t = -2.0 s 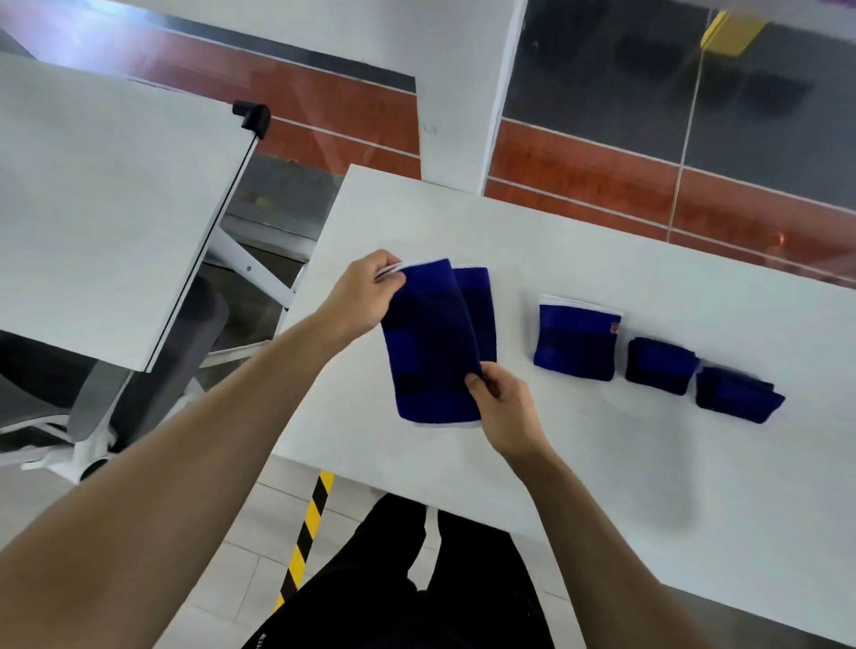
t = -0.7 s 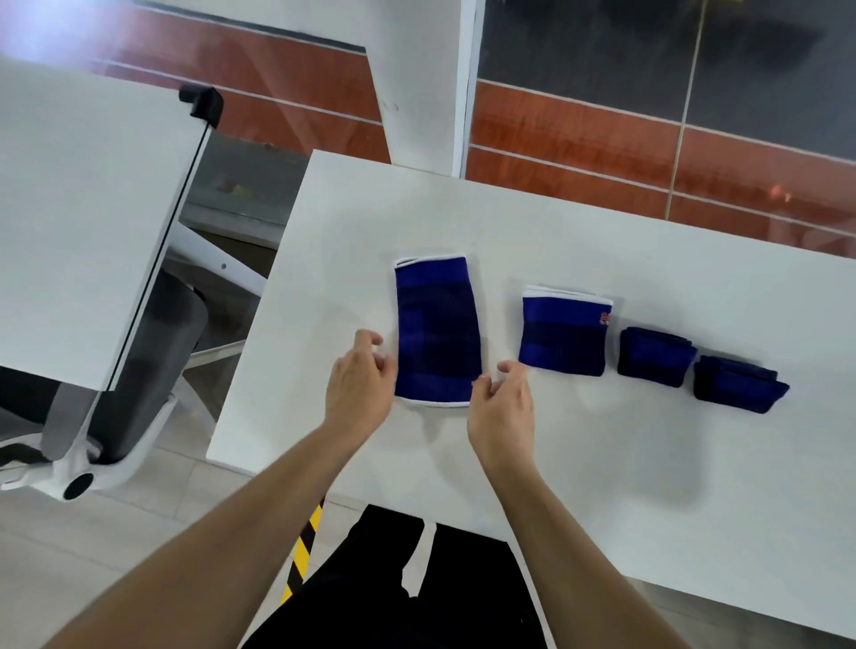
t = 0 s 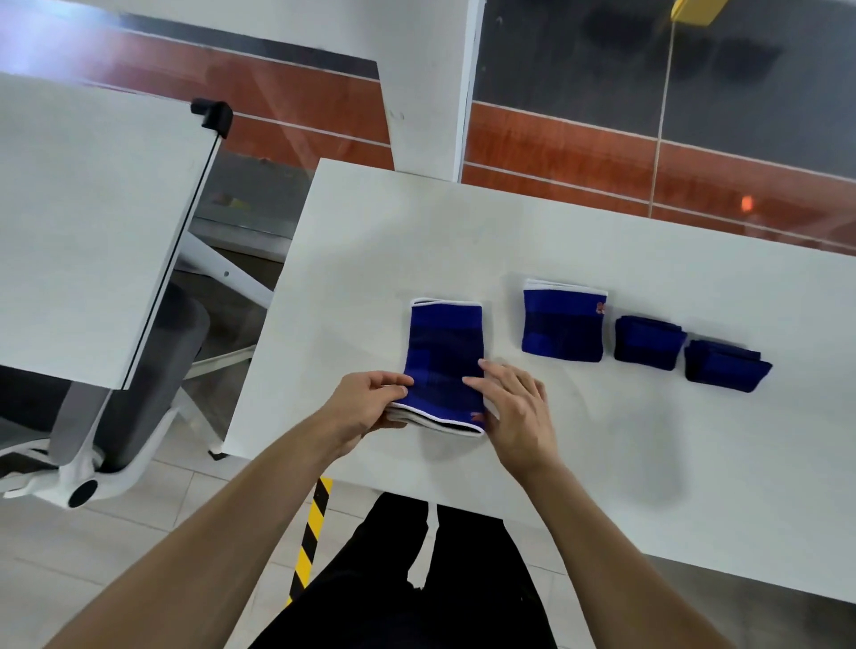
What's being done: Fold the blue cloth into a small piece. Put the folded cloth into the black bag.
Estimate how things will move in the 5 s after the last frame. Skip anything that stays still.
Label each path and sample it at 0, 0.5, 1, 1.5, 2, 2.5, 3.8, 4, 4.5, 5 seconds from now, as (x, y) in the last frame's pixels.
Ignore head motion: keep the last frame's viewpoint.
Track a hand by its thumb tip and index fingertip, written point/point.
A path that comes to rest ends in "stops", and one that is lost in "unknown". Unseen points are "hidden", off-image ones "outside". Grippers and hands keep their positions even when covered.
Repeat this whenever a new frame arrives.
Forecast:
blue cloth with white trim: (443, 364) (451, 348) (453, 358) (456, 362) (452, 350) (453, 359) (578, 311) stops
small folded dark blue cloth: (649, 343) (649, 343) (649, 343) (649, 343) (649, 343) (649, 343) (649, 343) (649, 343) (646, 354) (644, 364)
left hand: (395, 392)/(413, 385) (422, 385)/(427, 368) (424, 342)/(403, 377) (432, 338)/(422, 329) (436, 362)/(441, 320) (415, 365)/(413, 333) (556, 315)/(562, 279) (548, 331)/(555, 286) (569, 319)/(578, 280) (628, 368)/(656, 333)
right hand: (480, 409)/(470, 375) (486, 377)/(479, 381) (490, 360)/(485, 381) (482, 362)/(496, 360) (461, 374)/(469, 334) (479, 371)/(494, 348) (593, 328)/(603, 289) (574, 337)/(583, 299) (646, 330)/(634, 291) (721, 393)/(730, 354)

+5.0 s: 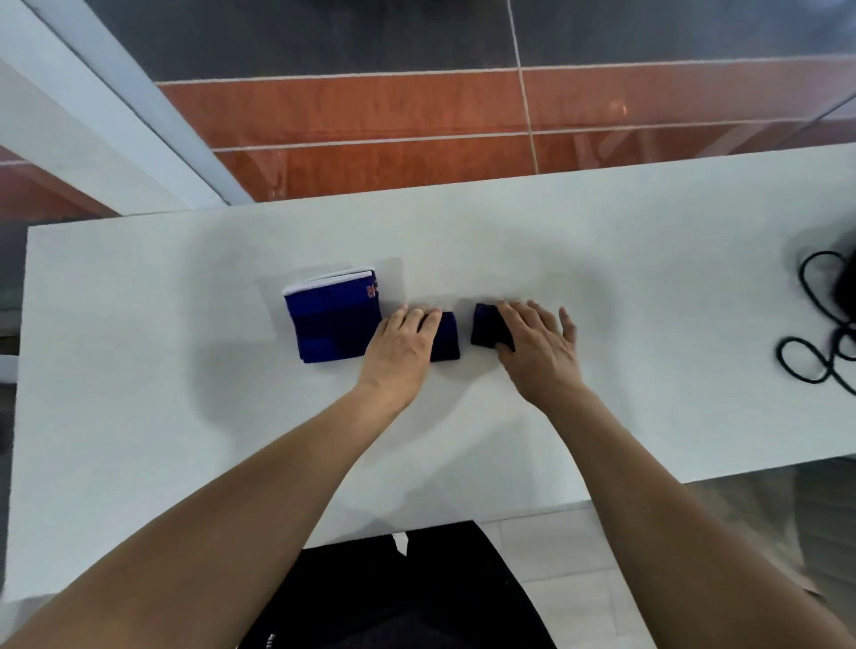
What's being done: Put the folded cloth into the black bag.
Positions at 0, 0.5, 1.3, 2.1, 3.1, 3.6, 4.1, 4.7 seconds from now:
small folded dark blue cloth: (441, 336) (432, 427) (575, 472) outside outside outside hidden hidden
small folded dark blue cloth: (494, 325) (500, 417) (659, 503) outside hidden hidden hidden outside
left hand: (417, 350)/(431, 306) (411, 435)/(423, 401) (576, 486)/(585, 452) outside outside outside outside outside
right hand: (503, 344)/(503, 303) (498, 436)/(515, 402) (654, 521)/(676, 485) outside outside outside outside outside

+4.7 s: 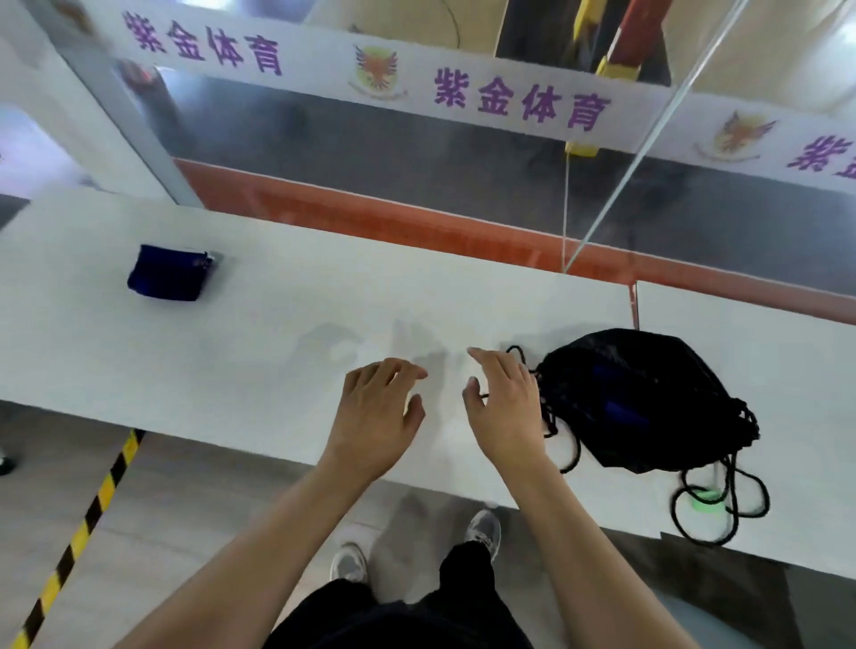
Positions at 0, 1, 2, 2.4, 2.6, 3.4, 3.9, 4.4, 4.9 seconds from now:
blue cloth with white trim: (171, 273) (171, 273) (182, 286) (234, 308) (286, 347) (552, 462) (652, 450) (650, 413) (642, 376)
black drawstring bag: (642, 399) (642, 399) (642, 399) (642, 399) (642, 399) (642, 399) (642, 399) (638, 372) (608, 382)
left hand: (412, 398)/(421, 378) (144, 317)/(151, 301) (140, 278)/(147, 273) (201, 296)/(211, 282) (256, 331)/(263, 310) (524, 447)/(530, 422) (624, 412)/(629, 398) (627, 358)/(665, 318) (602, 381)/(601, 350)
right hand: (475, 383)/(475, 355) (209, 301)/(204, 282) (188, 285)/(208, 287) (237, 312)/(256, 298) (290, 356)/(310, 338) (594, 455)/(598, 446) (697, 437)/(693, 428) (691, 397)/(680, 392) (669, 365)/(659, 361)

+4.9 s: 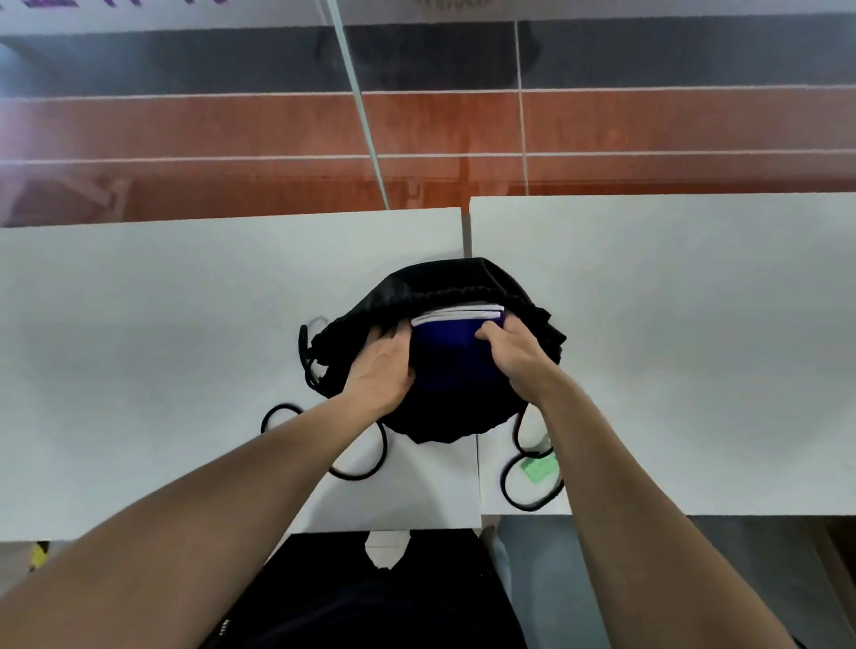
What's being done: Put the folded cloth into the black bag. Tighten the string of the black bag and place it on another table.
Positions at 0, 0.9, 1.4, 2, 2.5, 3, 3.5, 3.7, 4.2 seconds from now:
blue cloth with white trim: (455, 348) (468, 352) (475, 354) hidden hidden hidden hidden hidden hidden
black drawstring bag: (435, 351) (443, 338) (455, 339) (424, 374) (410, 390) (424, 387) (427, 393) (433, 387) (444, 379)
left hand: (403, 368)/(406, 323) (410, 357)/(411, 345) (377, 372)/(364, 333) (291, 349)/(295, 347) (182, 231)/(182, 254) (119, 278)/(143, 303) (351, 312)/(344, 338) (335, 284)/(341, 323) (289, 222)/(238, 287)
right hand: (481, 330)/(474, 324) (482, 346)/(488, 340) (537, 324)/(577, 292) (585, 333)/(582, 342) (773, 264)/(746, 281) (814, 299)/(783, 323) (533, 324)/(510, 355) (535, 352)/(527, 383) (641, 224)/(669, 304)

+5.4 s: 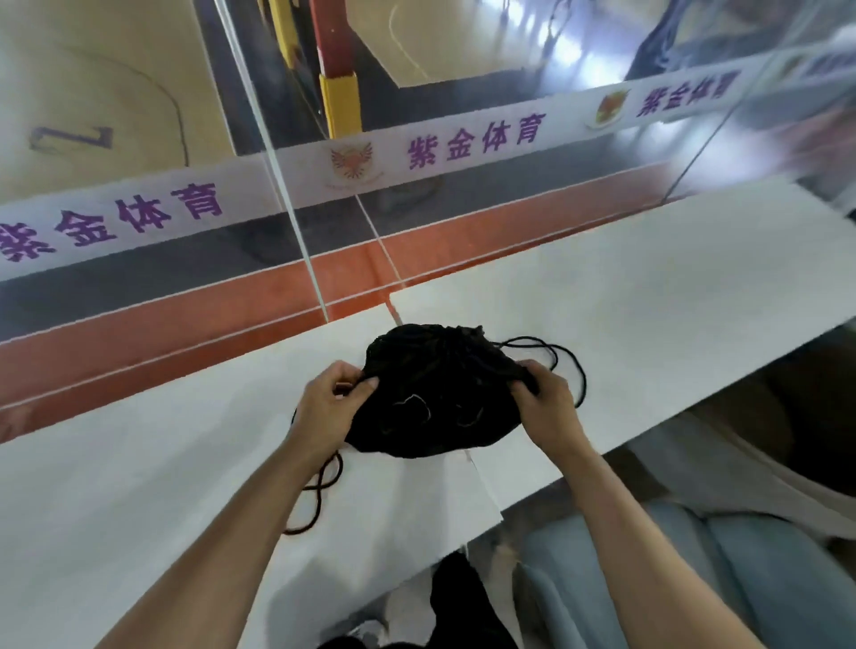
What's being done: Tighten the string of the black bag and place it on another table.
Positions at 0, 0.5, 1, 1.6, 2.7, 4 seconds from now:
black drawstring bag: (435, 391) outside hidden hidden hidden hidden
left hand: (373, 382)/(368, 389) (525, 528)/(507, 514) unknown
right hand: (515, 386)/(504, 383) outside unknown

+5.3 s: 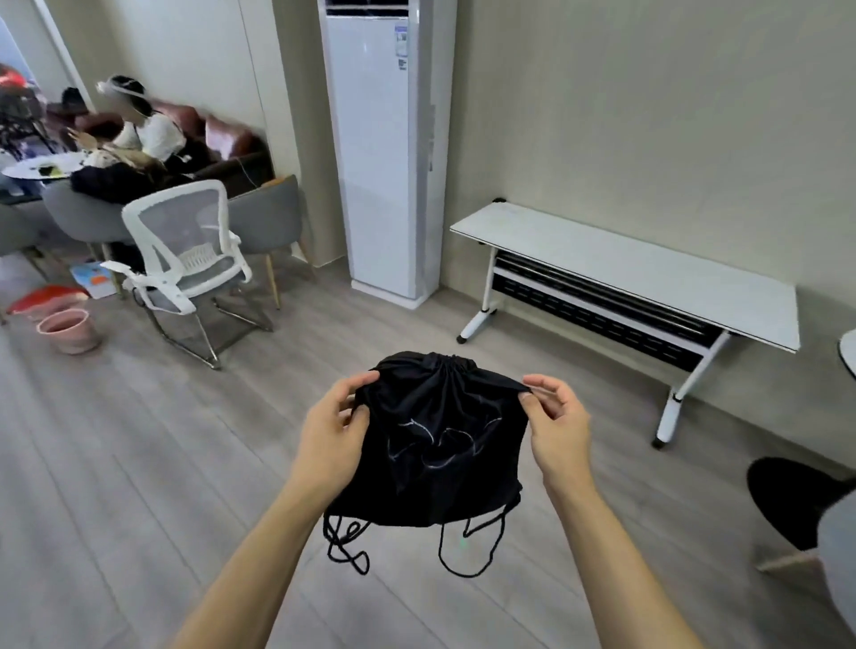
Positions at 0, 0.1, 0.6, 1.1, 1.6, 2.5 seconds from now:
black drawstring bag: (432, 440) (436, 393) (458, 227) (490, 126) (529, 125) (525, 200)
left hand: (362, 412)/(383, 377) (379, 358)/(399, 323) (427, 203)/(438, 180) (472, 106)/(479, 90) (509, 111)/(518, 101) (518, 187)/(520, 182)
right hand: (524, 397)/(521, 385) (518, 351)/(516, 340) (504, 206)/(502, 199) (529, 102)/(528, 96) (557, 112)/(557, 108) (551, 191)/(558, 188)

